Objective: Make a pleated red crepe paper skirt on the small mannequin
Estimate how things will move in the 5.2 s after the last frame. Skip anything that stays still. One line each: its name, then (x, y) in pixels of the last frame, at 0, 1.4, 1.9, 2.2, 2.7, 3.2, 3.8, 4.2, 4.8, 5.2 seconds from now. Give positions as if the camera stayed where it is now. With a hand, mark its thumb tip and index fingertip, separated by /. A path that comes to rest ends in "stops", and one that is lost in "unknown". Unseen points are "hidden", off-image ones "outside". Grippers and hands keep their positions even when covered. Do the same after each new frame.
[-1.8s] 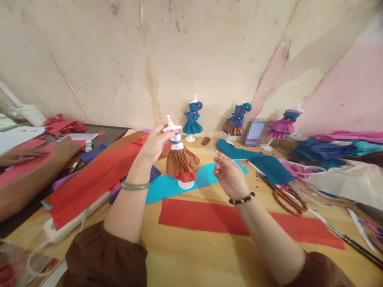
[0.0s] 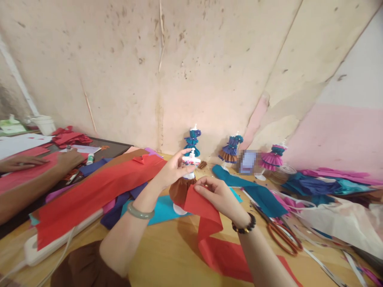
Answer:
small white mannequin with brown and red skirt: (186, 184) (186, 183) (189, 182) (191, 184) (192, 186) (192, 186) (192, 186) (194, 187) stops
left hand: (195, 167)/(193, 150) (194, 172)/(194, 159) (196, 178)/(196, 166) (200, 180)/(200, 163) (201, 180)/(202, 164) (200, 182)/(202, 163) (199, 179)/(197, 154) (202, 182)/(201, 157) stops
right hand: (194, 187)/(195, 191) (199, 181)/(197, 182) (200, 180)/(199, 183) (201, 180)/(202, 183) (201, 178)/(205, 183) (202, 177)/(207, 183) (203, 188)/(202, 192) (203, 181)/(205, 183) stops

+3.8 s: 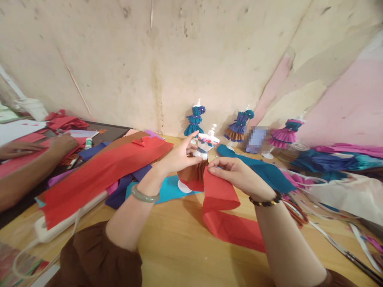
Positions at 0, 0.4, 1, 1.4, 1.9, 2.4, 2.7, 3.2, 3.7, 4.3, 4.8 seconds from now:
small white mannequin with brown and red skirt: (195, 167) (197, 168) (199, 168) stops
left hand: (204, 159)/(200, 132) (207, 161)/(205, 135) (208, 163)/(205, 135) (209, 163)/(206, 136) (211, 164)/(207, 135) (210, 164)/(208, 136) (209, 163)/(207, 135) (207, 162)/(206, 135) (207, 162)/(206, 135) (208, 166)/(212, 136) (208, 158)/(207, 135)
right hand: (208, 168)/(207, 172) (208, 160)/(210, 163) (210, 159)/(212, 162) (210, 161)/(213, 164) (211, 159)/(213, 163) (212, 158)/(213, 163) (212, 158)/(213, 162) (212, 157)/(212, 159) (212, 157)/(213, 159) (213, 157)/(222, 160) (210, 160)/(217, 157)

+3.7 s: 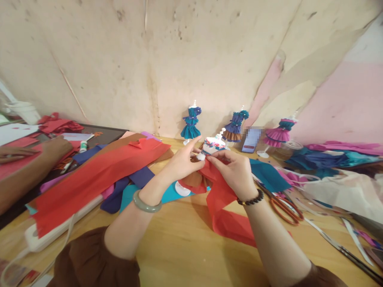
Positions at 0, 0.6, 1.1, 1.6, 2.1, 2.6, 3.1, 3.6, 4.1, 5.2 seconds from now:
left hand: (204, 163)/(202, 136) (205, 167)/(208, 137) (204, 158)/(203, 136) (202, 158)/(204, 138) (200, 159)/(203, 138) (200, 159)/(204, 139) (201, 159)/(205, 141) (201, 161)/(205, 139) (202, 162)/(205, 139) (200, 157)/(203, 146)
right hand: (208, 157)/(209, 160) (209, 158)/(218, 160) (207, 161)/(213, 158) (209, 160)/(208, 164) (209, 162)/(205, 161) (209, 162)/(205, 162) (207, 162)/(204, 161) (208, 159)/(207, 161) (208, 158)/(209, 162) (207, 157)/(210, 159)

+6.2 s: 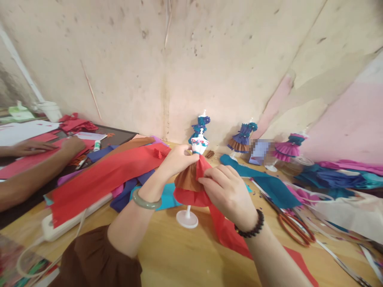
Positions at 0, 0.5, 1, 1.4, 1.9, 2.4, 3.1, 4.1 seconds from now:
small white mannequin with brown and red skirt: (193, 175) (192, 185) (195, 181) (194, 181) (195, 180) stops
long red crepe paper strip: (224, 229) (232, 225) (234, 224) (232, 223) stops
left hand: (197, 157)/(198, 157) (203, 169)/(206, 166) (204, 173)/(203, 170) (203, 170)/(206, 166) (205, 167)/(208, 163) (206, 168)/(209, 162) (209, 168)/(212, 162) (215, 168)/(212, 162)
right hand: (205, 179)/(199, 184) (212, 168)/(208, 170) (209, 173)/(209, 178) (211, 172)/(210, 178) (212, 172)/(206, 174) (210, 170)/(211, 175) stops

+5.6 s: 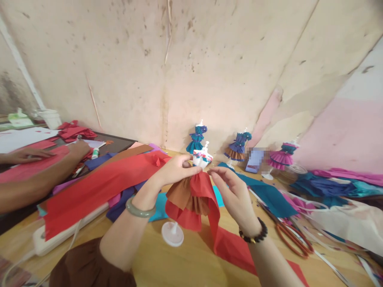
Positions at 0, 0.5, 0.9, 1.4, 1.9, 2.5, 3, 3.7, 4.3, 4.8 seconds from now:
small white mannequin with brown and red skirt: (190, 189) (188, 194) (190, 190) (197, 191) stops
long red crepe paper strip: (220, 234) (222, 238) (224, 237) (226, 233) stops
left hand: (204, 169)/(201, 167) (204, 169)/(200, 170) (204, 169)/(197, 169) (208, 176)/(210, 168) (211, 183)/(212, 171) (209, 181)/(211, 171) stops
right hand: (213, 174)/(209, 173) (204, 188)/(197, 190) (205, 192)/(203, 199) (208, 179)/(207, 180) (211, 179)/(210, 180) (212, 182)/(214, 188) (212, 183)/(208, 186) stops

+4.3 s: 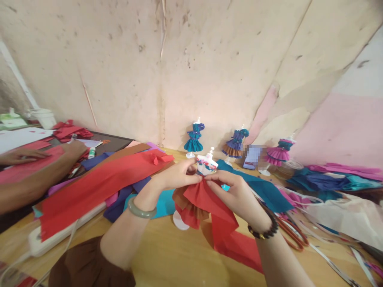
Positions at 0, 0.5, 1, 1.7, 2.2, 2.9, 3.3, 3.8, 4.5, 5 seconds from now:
small white mannequin with brown and red skirt: (195, 191) (194, 191) (195, 192) (196, 193) (193, 190) (188, 185) (191, 193) (193, 197) (194, 196) (194, 194)
long red crepe paper strip: (224, 227) (224, 227) (222, 227) (223, 228) (221, 223) (214, 227) (218, 220) stops
right hand: (208, 181)/(202, 182) (208, 182)/(204, 183) (208, 180)/(207, 184) (207, 180)/(210, 185) (209, 180)/(210, 173) (202, 194)/(193, 195) (204, 179)/(202, 174) (205, 183)/(203, 180) (209, 185)/(208, 192) (208, 185)/(205, 188)

